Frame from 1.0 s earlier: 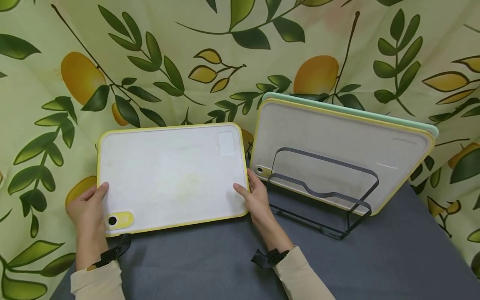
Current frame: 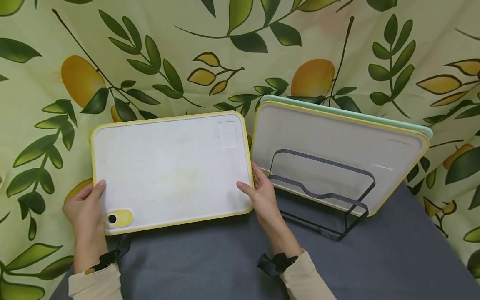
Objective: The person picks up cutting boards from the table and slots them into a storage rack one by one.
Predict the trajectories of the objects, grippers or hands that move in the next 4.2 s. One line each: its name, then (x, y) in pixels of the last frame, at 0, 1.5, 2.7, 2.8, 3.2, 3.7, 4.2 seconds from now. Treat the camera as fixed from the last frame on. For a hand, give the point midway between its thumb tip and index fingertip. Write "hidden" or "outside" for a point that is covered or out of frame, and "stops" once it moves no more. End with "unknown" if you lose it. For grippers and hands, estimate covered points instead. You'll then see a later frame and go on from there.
white cutting board with yellow rim: (172, 172) (176, 167) (202, 164) (204, 164) (215, 160) (233, 153) (245, 145)
left hand: (100, 179) (99, 175) (123, 169) (125, 168) (131, 159) (152, 149) (164, 137)
right hand: (247, 172) (258, 167) (288, 169) (290, 168) (302, 169) (318, 163) (333, 160)

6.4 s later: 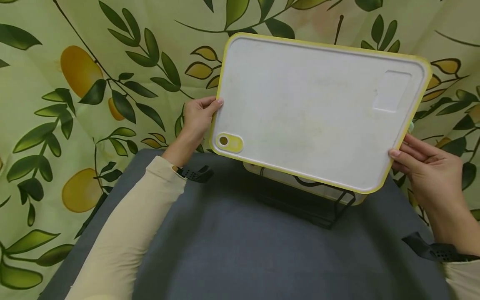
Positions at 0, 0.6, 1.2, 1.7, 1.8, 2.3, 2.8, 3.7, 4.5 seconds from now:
white cutting board with yellow rim: (317, 111) (328, 112) (334, 114) (334, 116) (334, 117) (334, 120) (334, 124) (331, 135) (327, 149)
left hand: (224, 97) (235, 98) (245, 99) (246, 101) (246, 101) (246, 104) (243, 109) (241, 122) (239, 136)
right hand: (404, 139) (413, 140) (422, 144) (422, 145) (422, 146) (422, 152) (419, 155) (412, 169) (401, 184)

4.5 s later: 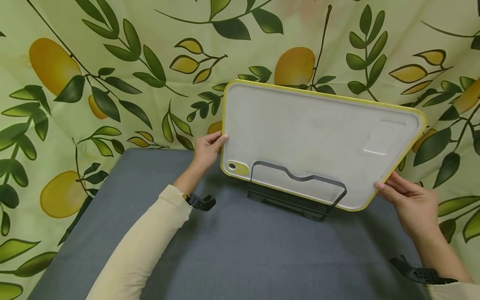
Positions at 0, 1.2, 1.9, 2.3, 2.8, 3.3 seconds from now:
white cutting board with yellow rim: (317, 144) (314, 149) (296, 147) (279, 146) (259, 145) (255, 143)
white cutting board with yellow rim: (299, 182) (299, 182) (304, 98) (285, 97) (263, 96) (259, 94)
mint green cutting board: hidden (321, 97) (301, 95) (283, 93) (263, 91) (258, 90)
black wire storage rack: (295, 191) (295, 191) (282, 188) (270, 187) (256, 185) (253, 183)
left hand: (228, 132) (229, 140) (213, 144) (198, 146) (181, 147) (179, 146)
right hand: (390, 177) (382, 183) (361, 177) (345, 170) (329, 164) (325, 162)

